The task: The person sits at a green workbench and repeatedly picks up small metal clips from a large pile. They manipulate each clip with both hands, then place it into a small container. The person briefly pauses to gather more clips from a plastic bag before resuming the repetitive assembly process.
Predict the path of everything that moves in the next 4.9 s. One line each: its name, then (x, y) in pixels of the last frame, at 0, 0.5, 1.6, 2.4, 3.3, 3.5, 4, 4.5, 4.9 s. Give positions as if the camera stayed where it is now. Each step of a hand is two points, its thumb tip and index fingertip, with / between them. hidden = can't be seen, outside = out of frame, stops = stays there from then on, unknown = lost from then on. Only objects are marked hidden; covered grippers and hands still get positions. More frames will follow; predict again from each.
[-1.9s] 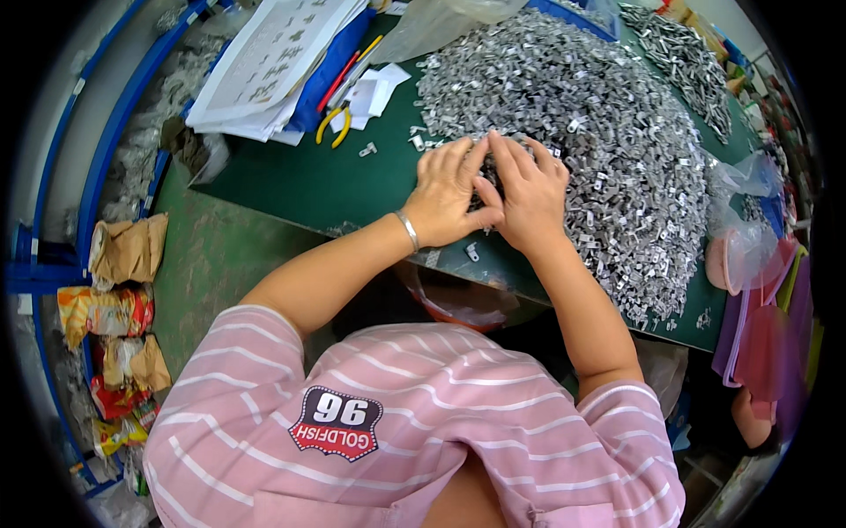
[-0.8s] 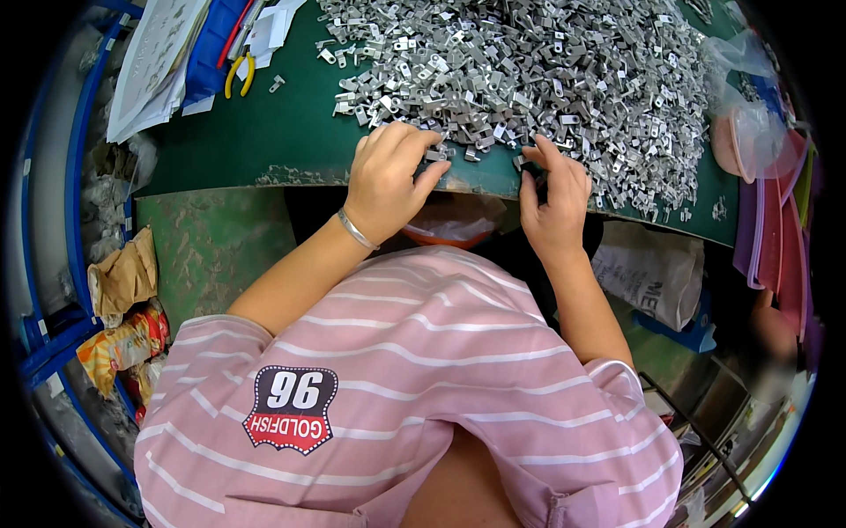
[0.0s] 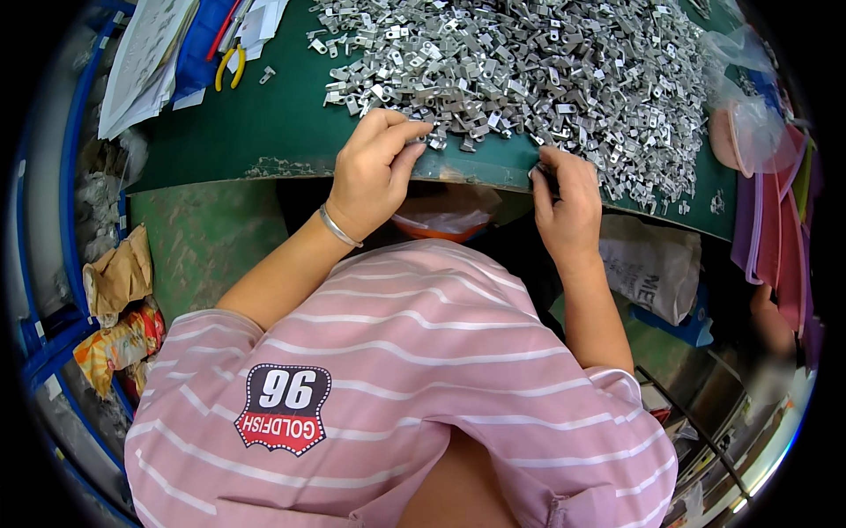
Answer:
small metal clip: (428, 140) (445, 167) (441, 156) hidden hidden hidden hidden hidden hidden
small metal clip: (537, 170) (475, 188) (443, 175) hidden hidden hidden hidden hidden hidden
small metal clip: hidden hidden hidden (473, 140) (476, 157) (478, 156) (444, 194) hidden hidden
left hand: (414, 144)/(422, 130) (424, 159)/(430, 158) (422, 144)/(427, 139) (437, 214)/(436, 197) (401, 152)/(408, 131) (406, 155)/(414, 139) (409, 163)/(410, 140) (402, 183)/(406, 171) (405, 145)/(406, 114)
right hand: (544, 171)/(549, 145) (477, 189)/(481, 148) (479, 148)/(491, 132) (474, 154)/(486, 140) (493, 164)/(506, 139) (491, 166)/(505, 141) (464, 194)/(463, 182) (446, 187)/(434, 173) (442, 198)/(429, 183)

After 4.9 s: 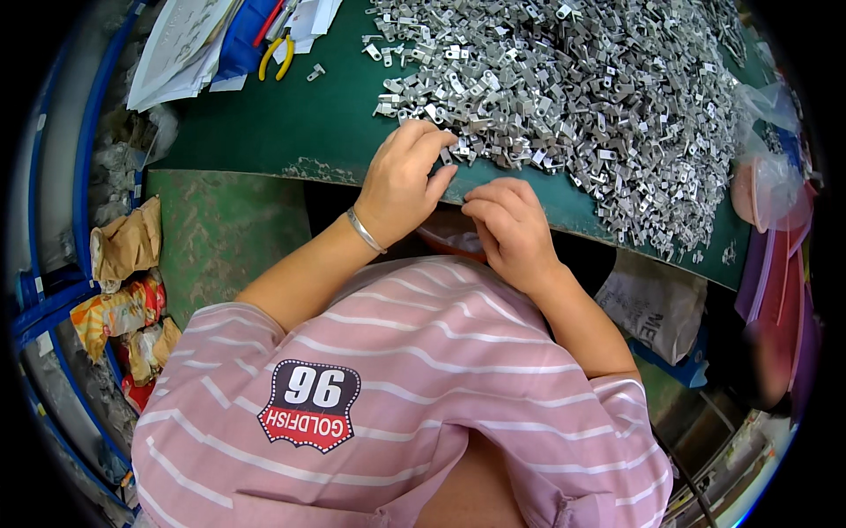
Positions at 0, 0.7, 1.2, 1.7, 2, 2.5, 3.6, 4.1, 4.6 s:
small metal clip: hidden (444, 166) (457, 174) (466, 188) (462, 213) (463, 207) hidden hidden hidden
small metal clip: hidden hidden hidden hidden hidden hidden (454, 173) (471, 175) (479, 193)
small metal clip: hidden hidden hidden hidden hidden hidden (502, 186) (502, 185) (494, 204)
left hand: (447, 165)/(453, 136) (451, 170)/(446, 155) (445, 182)/(447, 167) (453, 196)/(459, 178) (462, 220)/(475, 193) (466, 217)/(472, 197) (435, 181)/(439, 166) (466, 186)/(468, 164) (468, 200)/(473, 180)
right hand: (476, 222)/(467, 207) (503, 196)/(489, 169) (514, 206)/(523, 188) (526, 201)/(522, 190) (521, 203)/(520, 191) (525, 205)/(527, 196) (513, 191)/(516, 184) (494, 196)/(505, 176) (503, 214)/(510, 188)

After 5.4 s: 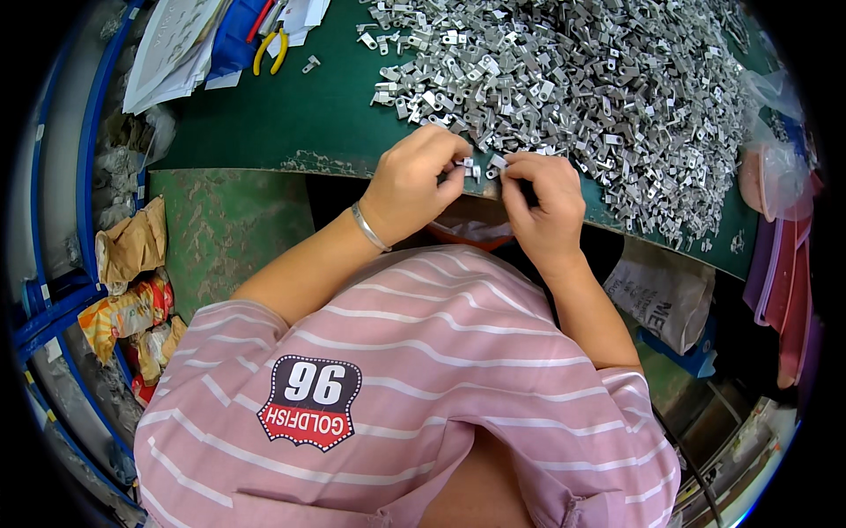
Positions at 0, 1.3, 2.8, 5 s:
left hand: (461, 170)/(463, 154) (461, 170)/(462, 157) (485, 122)/(493, 87) (459, 167)/(460, 154)
right hand: (504, 176)/(510, 169) (519, 187)/(524, 172) (499, 229)/(491, 216) (509, 177)/(509, 164)

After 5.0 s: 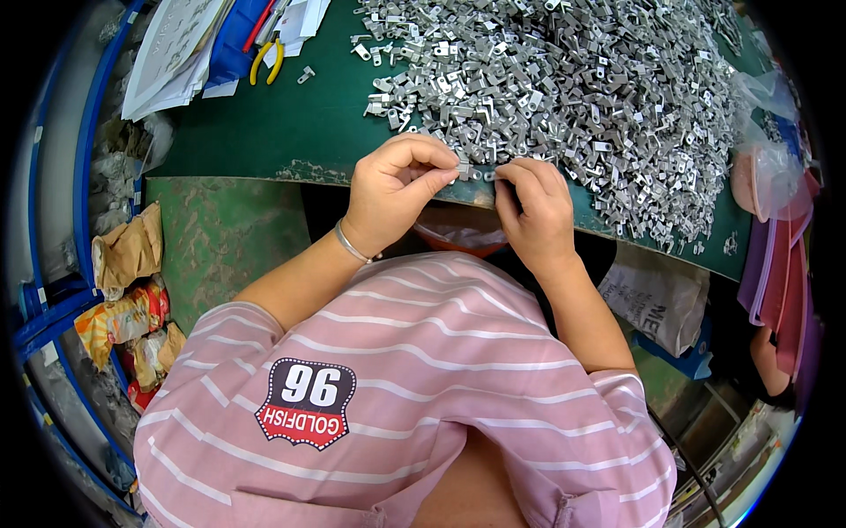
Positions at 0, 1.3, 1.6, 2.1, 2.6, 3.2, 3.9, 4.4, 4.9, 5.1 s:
small metal clip: hidden (465, 169) (466, 164) (463, 223) hidden hidden hidden hidden hidden hidden
small metal clip: hidden (515, 167) (523, 164) (491, 220) hidden hidden hidden hidden hidden hidden
small metal clip: hidden hidden hidden hidden hidden hidden hidden (483, 195) (468, 184) hidden
small metal clip: hidden hidden hidden hidden hidden hidden hidden (468, 176) (446, 195) (450, 212)
left hand: (450, 176)/(450, 164) (461, 170)/(454, 158) (455, 155)/(458, 147) (445, 215)/(454, 217) (482, 179)/(490, 159) (461, 200)/(475, 186) (462, 222)/(461, 208) (458, 181)/(462, 168) (431, 212)/(442, 207) (436, 221)/(447, 211)
right hand: (500, 185)/(500, 172) (522, 168)/(522, 164) (532, 168)/(530, 161) (501, 220)/(507, 207) (513, 201)/(518, 190) (506, 189)/(504, 179) (493, 212)/(492, 204) (496, 200)/(494, 195) (479, 197)/(479, 192) (487, 202)/(483, 194)

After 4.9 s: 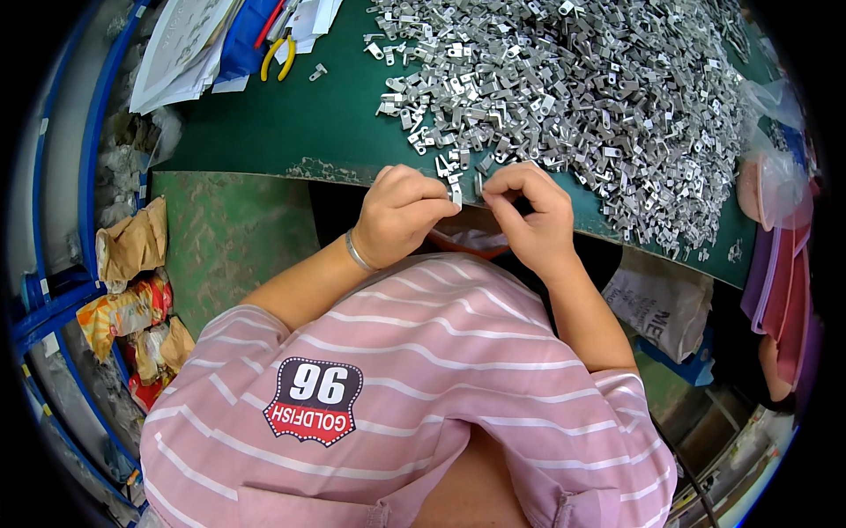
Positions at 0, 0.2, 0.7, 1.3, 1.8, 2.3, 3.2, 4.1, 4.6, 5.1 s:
small metal clip: (456, 197) (460, 213) hidden hidden hidden hidden hidden hidden hidden hidden
small metal clip: hidden hidden hidden hidden (449, 191) (437, 189) (449, 171) (455, 189) hidden hidden
left hand: (441, 213)/(453, 208) (445, 222)/(457, 213) (451, 192)/(448, 183) (452, 195)/(451, 166) (451, 200)/(458, 172) (436, 203)/(442, 169) (441, 175)/(446, 157) (448, 194)/(448, 183) (377, 102)/(366, 73) (431, 138)/(428, 121)
right hand: (489, 199)/(489, 194) (497, 205)/(493, 196) (491, 197)/(491, 182) (481, 182)/(469, 158) (488, 203)/(482, 177) (461, 191)/(453, 161) (500, 192)/(500, 171) (483, 205)/(485, 173) (457, 178)/(444, 159) (481, 206)/(463, 182)

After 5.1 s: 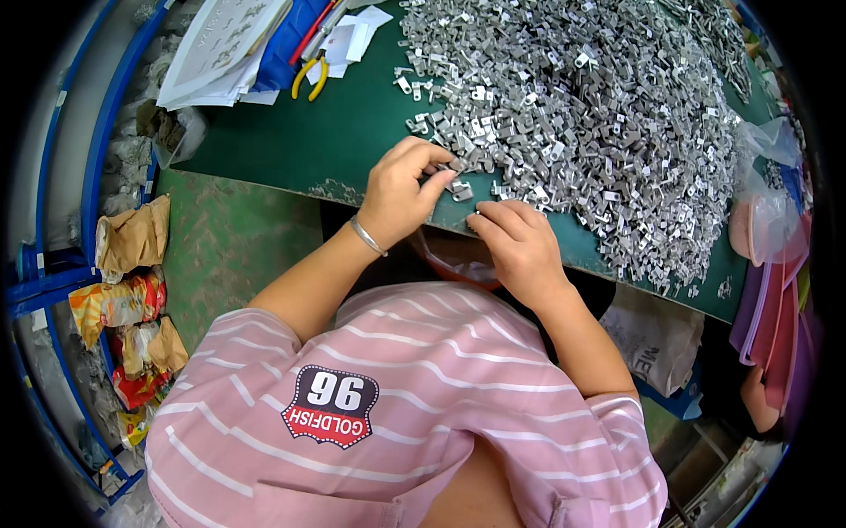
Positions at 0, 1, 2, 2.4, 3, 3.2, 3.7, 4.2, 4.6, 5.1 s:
small metal clip: hidden (497, 240) (500, 257) hidden hidden hidden hidden hidden hidden hidden
small metal clip: hidden hidden hidden hidden hidden hidden hidden hidden (496, 192) (493, 228)
left hand: (447, 172)/(446, 156) (477, 241)/(483, 228) (469, 229)/(479, 223) (464, 258)/(478, 260) (475, 215)/(481, 195) (474, 218)/(481, 200) (483, 219)/(492, 204) (476, 235)/(481, 227) (475, 199)/(485, 177) (477, 220)/(487, 185)
right hand: (488, 239)/(474, 216) (508, 253)/(512, 242) (508, 248)/(514, 236) (488, 272)/(493, 259) (499, 254)/(502, 245) (497, 220)/(502, 207) (513, 221)/(515, 207) (505, 232)/(502, 223) (504, 210)/(510, 201) (516, 234)/(516, 232)

